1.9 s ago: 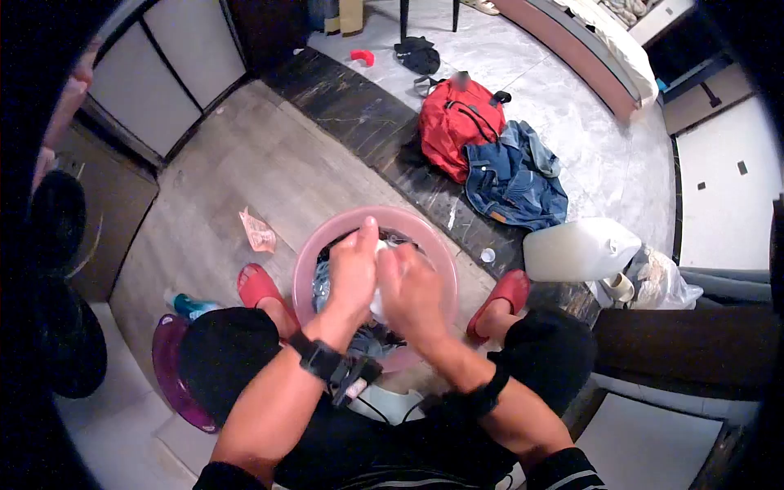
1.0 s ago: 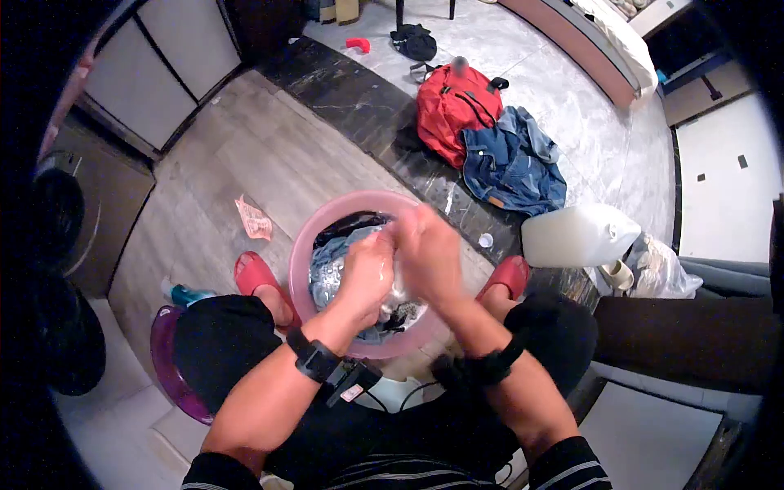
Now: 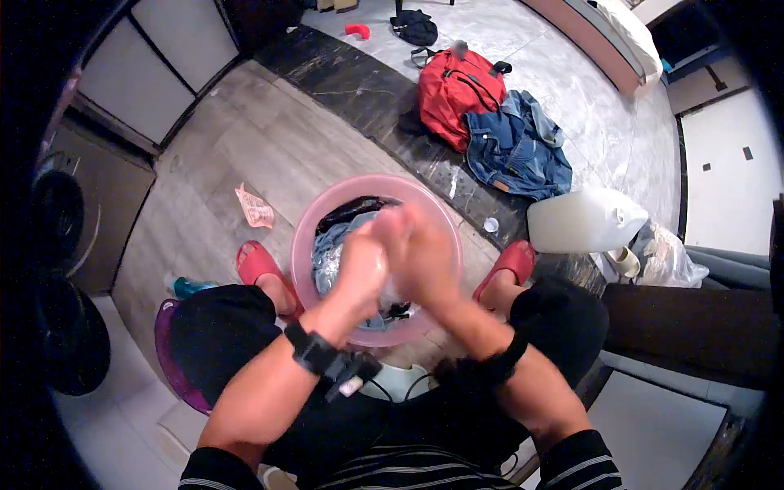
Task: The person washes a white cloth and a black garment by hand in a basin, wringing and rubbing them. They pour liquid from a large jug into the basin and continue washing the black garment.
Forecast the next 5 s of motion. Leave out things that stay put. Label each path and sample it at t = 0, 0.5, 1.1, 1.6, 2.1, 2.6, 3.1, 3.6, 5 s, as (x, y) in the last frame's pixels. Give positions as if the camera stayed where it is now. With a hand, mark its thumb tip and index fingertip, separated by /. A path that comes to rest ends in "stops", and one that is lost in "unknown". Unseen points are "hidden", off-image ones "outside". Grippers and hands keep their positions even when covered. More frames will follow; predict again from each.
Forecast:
white cloth: (390, 284) (381, 295) (407, 267) (403, 267) (399, 272) (387, 295) (443, 248) (408, 230) (375, 205)
left hand: (385, 215)/(405, 220) (372, 217)/(392, 223) (396, 222)/(411, 236) (390, 218)/(408, 235) (389, 220)/(408, 229) (386, 219)/(402, 234) (425, 256)/(425, 243) (393, 246)/(397, 204) (362, 232)/(362, 171)
right hand: (384, 218)/(395, 223) (379, 222)/(388, 223) (406, 190)/(415, 198) (396, 205)/(405, 202) (401, 206)/(406, 206) (383, 228)/(394, 231) (486, 161)/(464, 173) (448, 200)/(390, 211) (427, 211)/(403, 209)

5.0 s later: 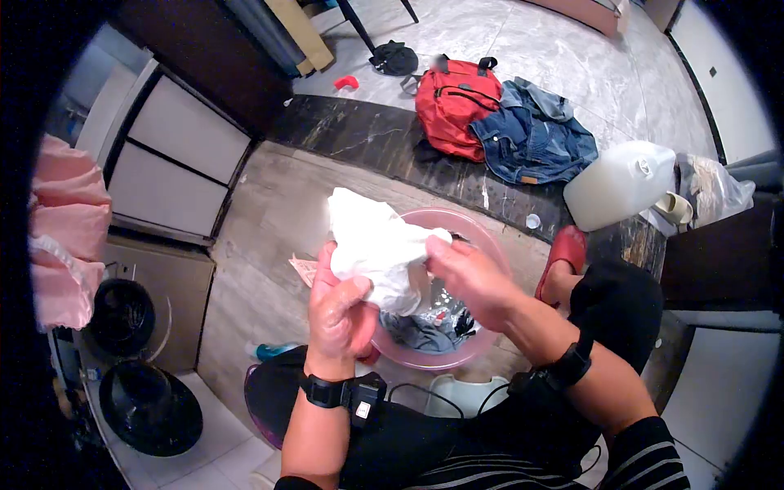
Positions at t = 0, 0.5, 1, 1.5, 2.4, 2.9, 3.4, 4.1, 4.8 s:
white cloth: (380, 251) (394, 250) (400, 238) (416, 238) (398, 251) (413, 268) (411, 272) (414, 265) (429, 294)
left hand: (365, 279)/(355, 230) (352, 265)/(343, 231) (367, 258)/(344, 228) (364, 264)/(354, 246) (386, 234)/(413, 244) (406, 240)/(422, 244) (392, 234)/(422, 245) (398, 237)/(420, 237) (403, 235)/(431, 248)
right hand: (429, 241)/(416, 243) (434, 233)/(431, 216) (444, 236)/(449, 208) (458, 228)/(466, 218) (400, 251)/(410, 249) (396, 265)/(400, 250) (391, 264)/(396, 254) (399, 255)/(404, 243) (414, 228)/(422, 218)

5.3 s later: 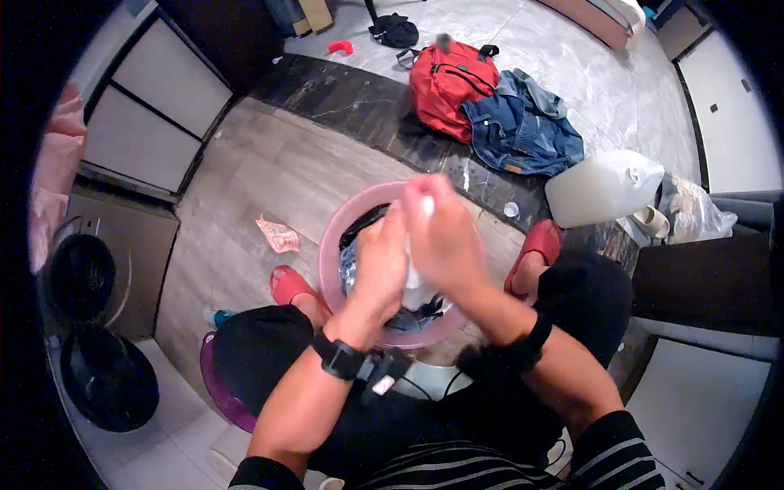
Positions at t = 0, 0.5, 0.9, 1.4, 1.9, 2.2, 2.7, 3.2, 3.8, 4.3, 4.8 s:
white cloth: (413, 263) (418, 260) (402, 239) (406, 239) (407, 241) (393, 213) (383, 260) (371, 246) (430, 205) (420, 190) (409, 233)
left hand: (395, 204)/(421, 213) (400, 208)/(427, 218) (381, 210)/(408, 224) (386, 210)/(411, 218) (353, 187)/(383, 199) (297, 185)/(339, 191) (278, 186)/(319, 212) (287, 190)/(325, 216) (388, 218)/(372, 177) (366, 217)/(345, 158) (442, 253)/(412, 200)
right hand: (406, 197)/(414, 188) (413, 190)/(420, 180) (381, 230)/(387, 213) (389, 228)/(392, 215) (437, 175)/(435, 175) (452, 175)/(439, 185) (409, 239)/(394, 244) (401, 263)/(390, 244) (495, 160)/(495, 146) (492, 156)/(493, 143) (424, 210)/(411, 196)

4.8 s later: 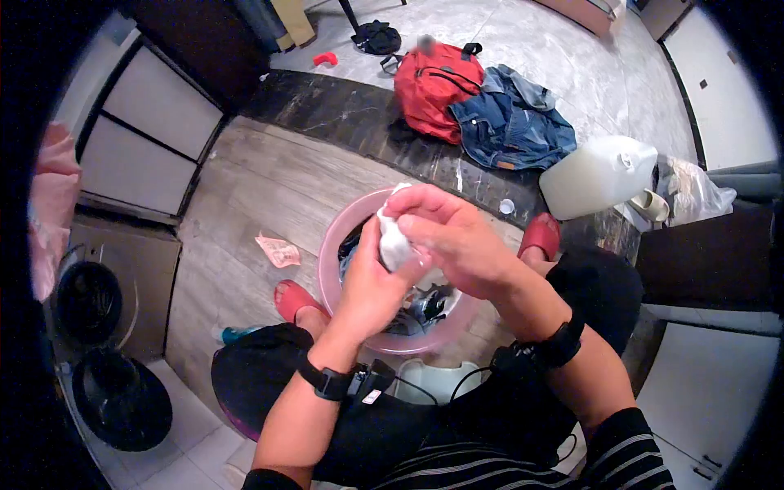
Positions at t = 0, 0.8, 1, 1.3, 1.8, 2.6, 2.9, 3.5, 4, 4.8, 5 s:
white cloth: (394, 243) (330, 237) (373, 229) (391, 219) (376, 235) (368, 223) (397, 219) (384, 212) (351, 229) (338, 231) (355, 212)
left hand: (429, 259)/(397, 209) (263, 226)/(292, 191) (315, 225)/(311, 199) (330, 222)/(358, 208) (347, 223)/(379, 211) (334, 201)/(374, 190) (372, 215)/(398, 217) (282, 194)/(313, 174) (251, 208)/(281, 181) (297, 229)/(279, 175) (360, 248)/(341, 187)
right hand: (404, 219)/(392, 206) (399, 226)/(387, 221) (420, 192)/(408, 176) (421, 192)/(407, 167) (353, 263)/(370, 215) (370, 246)/(374, 203) (377, 208)/(387, 215) (474, 153)/(421, 162) (435, 202)/(405, 190) (411, 252)/(402, 226) (383, 267)/(378, 231)

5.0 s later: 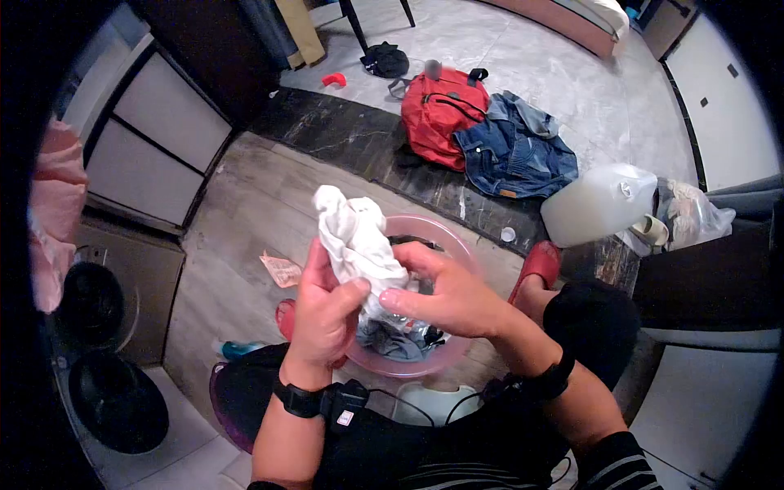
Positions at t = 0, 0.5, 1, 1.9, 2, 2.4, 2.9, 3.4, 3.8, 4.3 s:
white cloth: (363, 245) (381, 250) (398, 242) (395, 246) (392, 247) (392, 251) (397, 255) (397, 254) (383, 264) (394, 267)
left hand: (367, 281)/(349, 219) (392, 295)/(379, 238) (378, 255)/(374, 235) (313, 233)/(342, 213) (313, 232)/(341, 213) (317, 234)/(344, 218) (342, 241)/(358, 226) (325, 235)/(352, 227) (326, 235)/(353, 234) (378, 238)/(399, 245)
right hand: (387, 299)/(384, 262) (392, 283)/(385, 241) (436, 221)/(418, 208) (470, 198)/(447, 193) (470, 198)/(447, 195) (464, 201)/(443, 197) (457, 202)/(439, 202) (462, 196)/(435, 200) (425, 233)/(418, 233) (392, 256)/(402, 244)

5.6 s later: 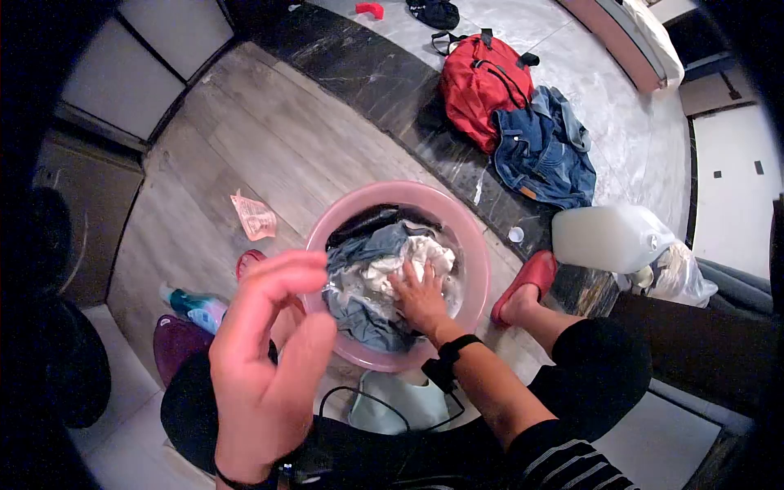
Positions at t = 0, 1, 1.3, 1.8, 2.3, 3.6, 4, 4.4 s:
white cloth: (410, 262) (416, 280) (424, 304) (425, 326) stops
black garment: (374, 220) (374, 220) (374, 220) (374, 220) (374, 220) (419, 361) (504, 420) (449, 321)
light blue denim garment: (359, 282) (359, 282) (359, 282) (361, 282) (369, 282) hidden (302, 377) hidden
left hand: (322, 320)/(316, 282) (293, 299)/(289, 261) (266, 350)/(260, 298) (205, 326)/(192, 267) (212, 351)/(197, 281) (370, 380)/(346, 303) (471, 425)/(474, 294) (403, 314)/(399, 286)
right hand: (401, 302)/(393, 273) (416, 303)/(420, 283) (423, 312)/(437, 300) (424, 248)/(436, 232) (391, 324)/(394, 318) (489, 340)/(484, 334) (567, 443)/(534, 412) (516, 289)/(496, 293)

